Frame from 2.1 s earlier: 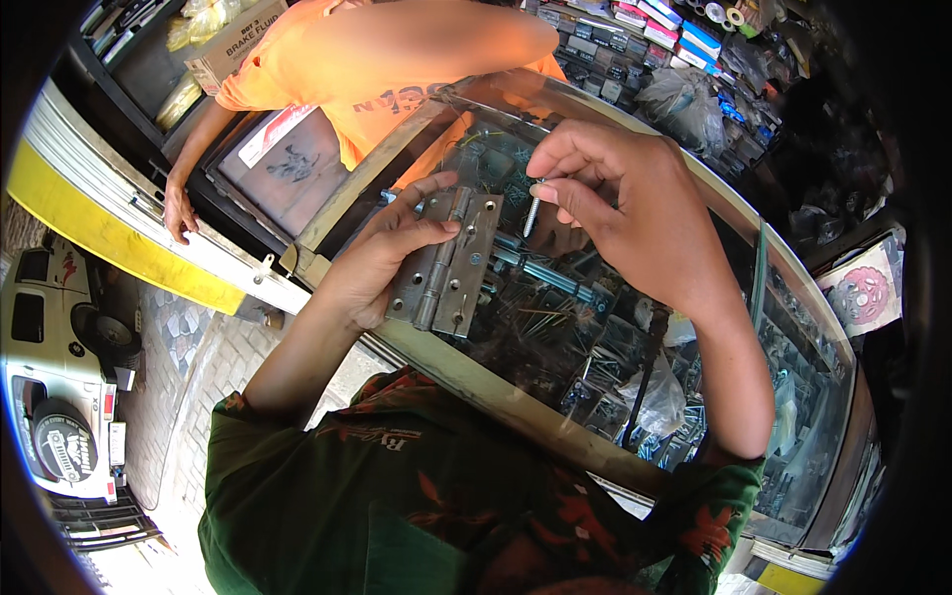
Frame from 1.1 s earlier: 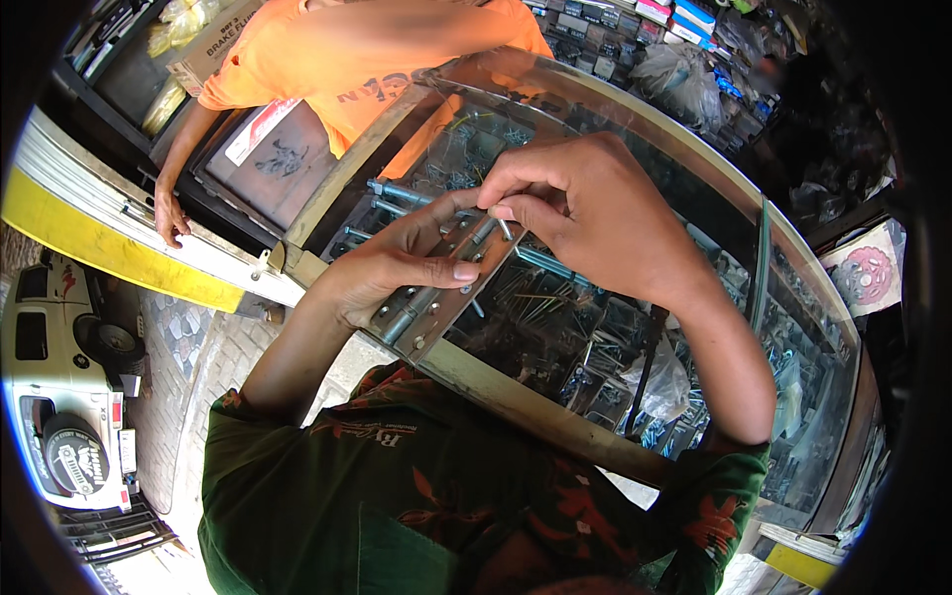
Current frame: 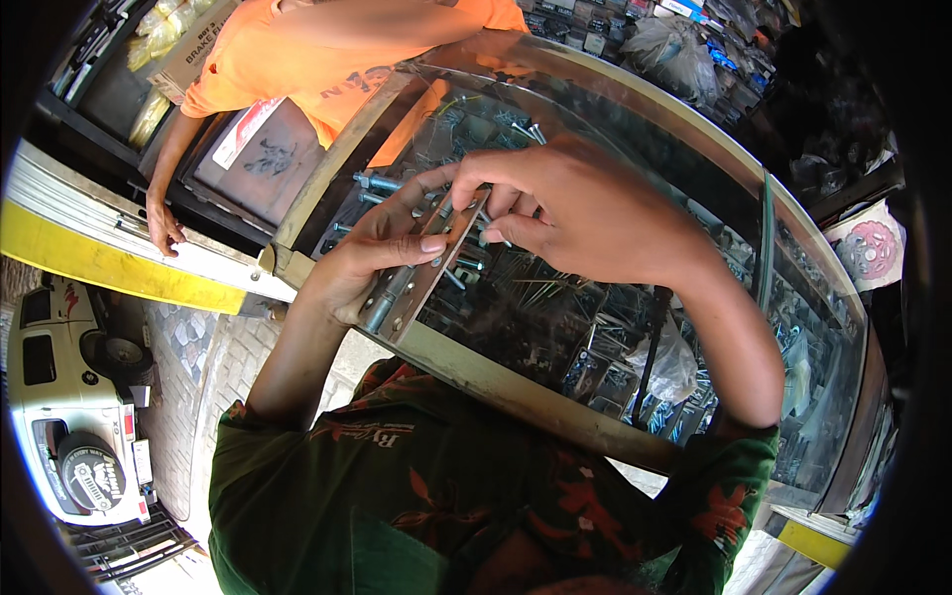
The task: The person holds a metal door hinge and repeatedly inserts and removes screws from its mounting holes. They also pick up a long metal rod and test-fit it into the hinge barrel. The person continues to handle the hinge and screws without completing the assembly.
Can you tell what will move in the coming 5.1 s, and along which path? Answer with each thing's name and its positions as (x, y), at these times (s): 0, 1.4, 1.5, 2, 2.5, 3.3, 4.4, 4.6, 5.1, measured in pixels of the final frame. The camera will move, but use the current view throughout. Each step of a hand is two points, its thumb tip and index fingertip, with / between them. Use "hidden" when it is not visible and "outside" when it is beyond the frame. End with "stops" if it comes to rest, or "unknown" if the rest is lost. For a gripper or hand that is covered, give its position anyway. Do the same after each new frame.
metal door hinge: (421, 265) (455, 261) (455, 261) (448, 258) (434, 252) (448, 262) (400, 270) (405, 268) (410, 264)
silver countersunk screw: (485, 213) hidden hidden hidden (481, 195) (467, 179) (527, 268) (534, 213) (558, 150)
left hand: (451, 234)/(460, 173) (490, 257)/(458, 149) (490, 256)/(457, 149) (486, 250)/(457, 151) (465, 234)/(449, 158) (483, 252)/(455, 150) (433, 273)/(366, 176) (437, 276)/(374, 179) (441, 279)/(391, 167)
right hand: (505, 224)/(470, 198) (529, 216)/(518, 201) (526, 215)/(514, 200) (536, 209)/(519, 197) (506, 210)/(449, 143) (460, 187)/(467, 167) (533, 284)/(545, 260) (549, 221)/(549, 197) (563, 149)/(553, 134)

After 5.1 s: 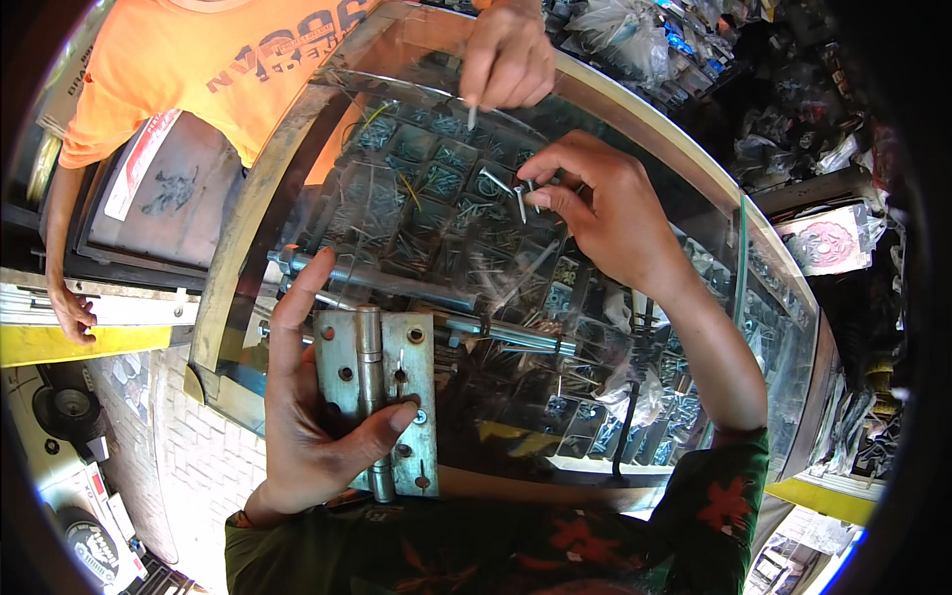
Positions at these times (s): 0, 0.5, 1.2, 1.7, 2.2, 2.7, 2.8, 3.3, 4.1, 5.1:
metal door hinge: (375, 402) (380, 402) (398, 396) (397, 401) (388, 402) (377, 418) (371, 418) (362, 412) (373, 397) (385, 389)
silver countersunk screw: (533, 190) (559, 215) (438, 334) (456, 332) (439, 334) (442, 367) (420, 363) (399, 347) (416, 319) (421, 314)
silver countersunk screw: (521, 204) (521, 204) (521, 204) (521, 204) (521, 204) (521, 204) (521, 204) (547, 219) (509, 172) (509, 172)
left hand: (417, 413)/(317, 251) (420, 414)/(323, 249) (433, 409)/(339, 245) (435, 421)/(348, 250) (408, 397)/(390, 260) (410, 368)/(397, 301) (400, 366)/(392, 298) (377, 335)/(375, 281) (385, 322)/(385, 287) (398, 314)/(400, 284)
right hand: (539, 190)/(528, 170) (554, 224)/(555, 191) (465, 323)/(439, 307) (462, 340)/(443, 317) (452, 337)/(446, 323) (432, 382)/(446, 363) (436, 378)/(446, 345) (569, 204)/(563, 205) (534, 156)/(517, 155) (492, 264)/(477, 249)

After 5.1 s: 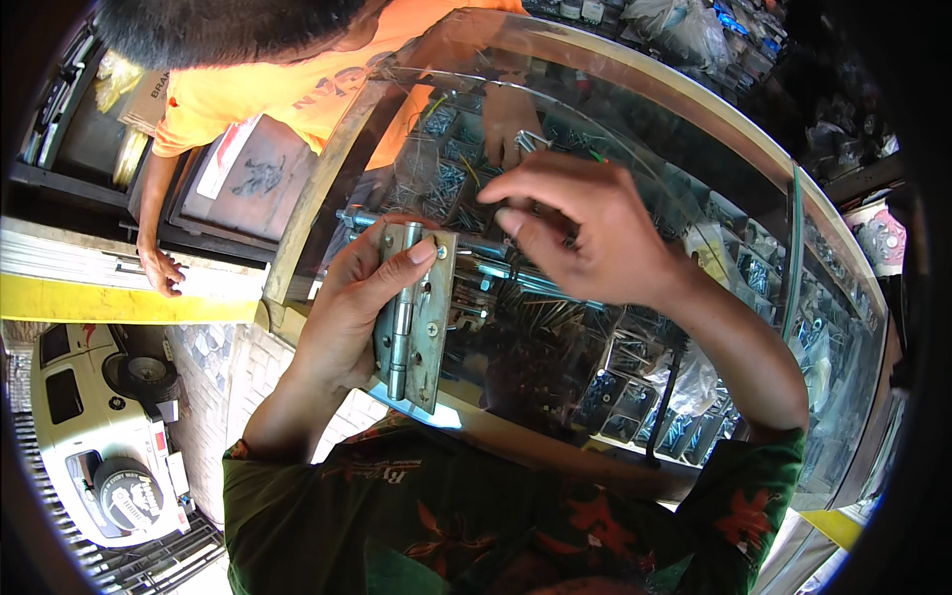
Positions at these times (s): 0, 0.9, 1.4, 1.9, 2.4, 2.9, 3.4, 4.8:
metal door hinge: (414, 315) (408, 325) (422, 334) (424, 335) (426, 337) (425, 340) (422, 337) (396, 314)
silver countersunk screw: (449, 253) (424, 322) hidden hidden hidden hidden (573, 123) (555, 191)
left hand: (423, 246)/(437, 231) (414, 293)/(420, 270) (426, 297)/(435, 278) (433, 298)/(436, 272) (432, 303)/(430, 272) (436, 305)/(430, 270) (420, 309)/(425, 271) (360, 244)/(382, 217)
right hand: (514, 214)/(499, 199) (456, 323)/(449, 271) (456, 337)/(443, 295) (464, 332)/(459, 296) (462, 328)/(456, 295) (467, 322)/(481, 302) (580, 119)/(584, 114) (560, 212)/(554, 182)

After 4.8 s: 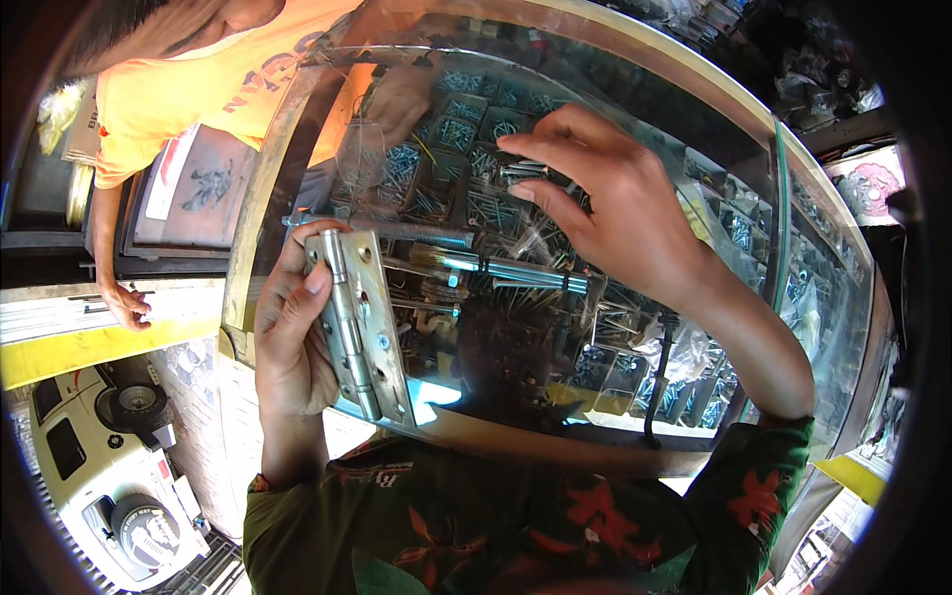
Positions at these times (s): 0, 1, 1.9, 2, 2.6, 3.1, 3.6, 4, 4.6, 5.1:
metal door hinge: (360, 327) (366, 316) (365, 325) (368, 329) (326, 310) (304, 343) (277, 383) (245, 392) (238, 390) (250, 388)
silver countersunk screw: (521, 167) (534, 108) (606, 139) (641, 151) (771, 240) (778, 253) (777, 250) (776, 246) (778, 244) hidden
left hand: (307, 259)/(329, 219) (330, 276)/(337, 213) (339, 286)/(331, 217) (341, 286)/(332, 218) (305, 273)/(282, 213) (298, 299)/(265, 229) (266, 332)/(239, 266) (233, 350)/(212, 288) (228, 349)/(206, 292) (242, 347)/(213, 284)
right hand: (528, 190)/(519, 156) (555, 112)/(570, 107) (622, 159)/(607, 134) (651, 170)/(633, 136) (768, 248)/(774, 224) (765, 278)/(776, 234) (770, 263)/(777, 249) (774, 257)/(778, 248) (773, 252)/(779, 245) (776, 227)/(778, 227)

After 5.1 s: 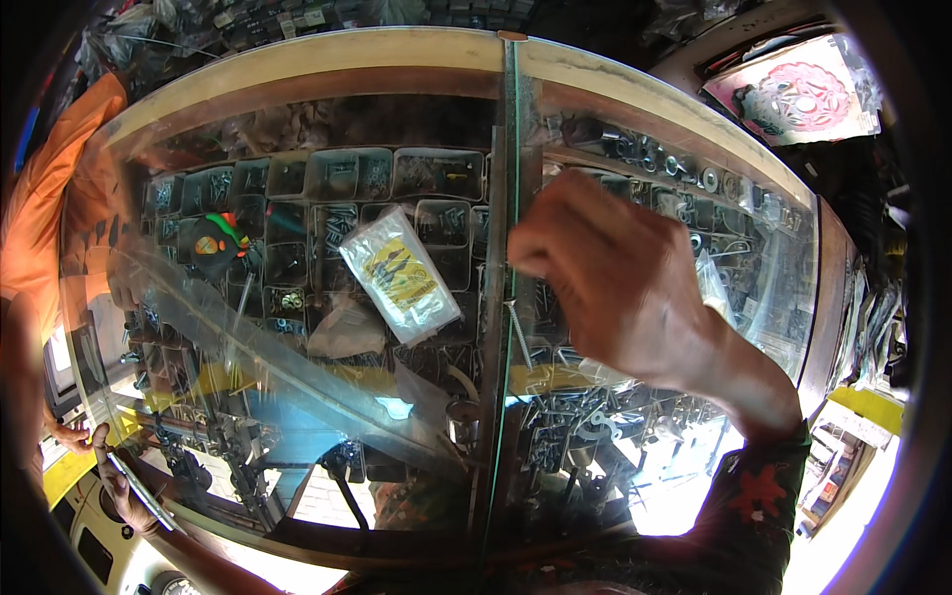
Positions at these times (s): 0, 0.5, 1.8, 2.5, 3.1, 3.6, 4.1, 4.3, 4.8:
right hand: (540, 247)/(532, 255) (524, 322)/(521, 246) (543, 151)/(514, 119) (537, 155)/(511, 118) (522, 213)/(502, 130) (527, 187)/(505, 118) (521, 128)/(511, 99) (534, 122)/(514, 104) (542, 126)/(513, 120)

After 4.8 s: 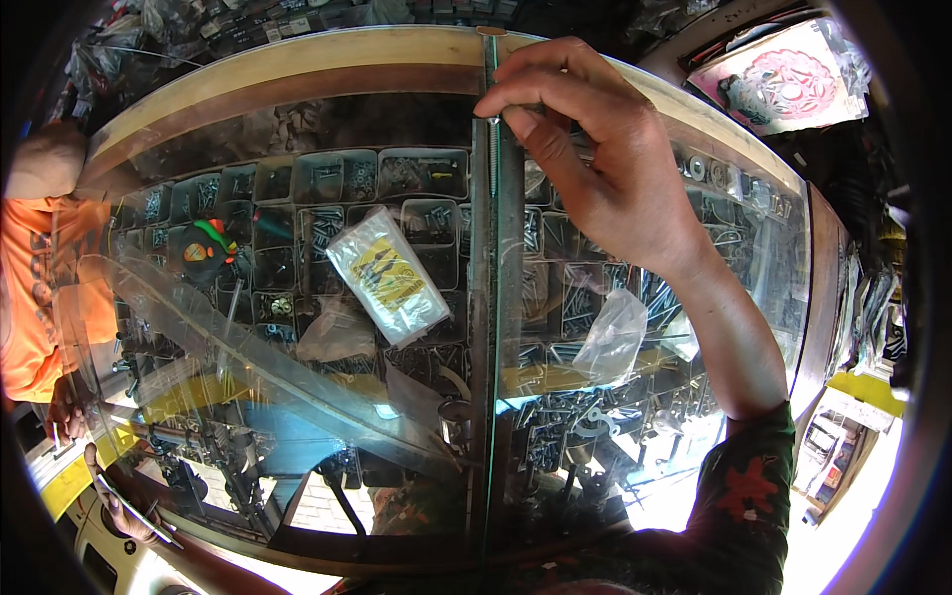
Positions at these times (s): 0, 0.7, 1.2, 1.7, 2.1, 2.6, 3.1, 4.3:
right hand: (524, 119)/(494, 114) (555, 136)/(497, 136) (553, 145)/(497, 157) (545, 156)/(493, 174) (546, 142)/(491, 136) (507, 169)/(479, 137) (524, 119)/(509, 106) (516, 124)/(509, 109)

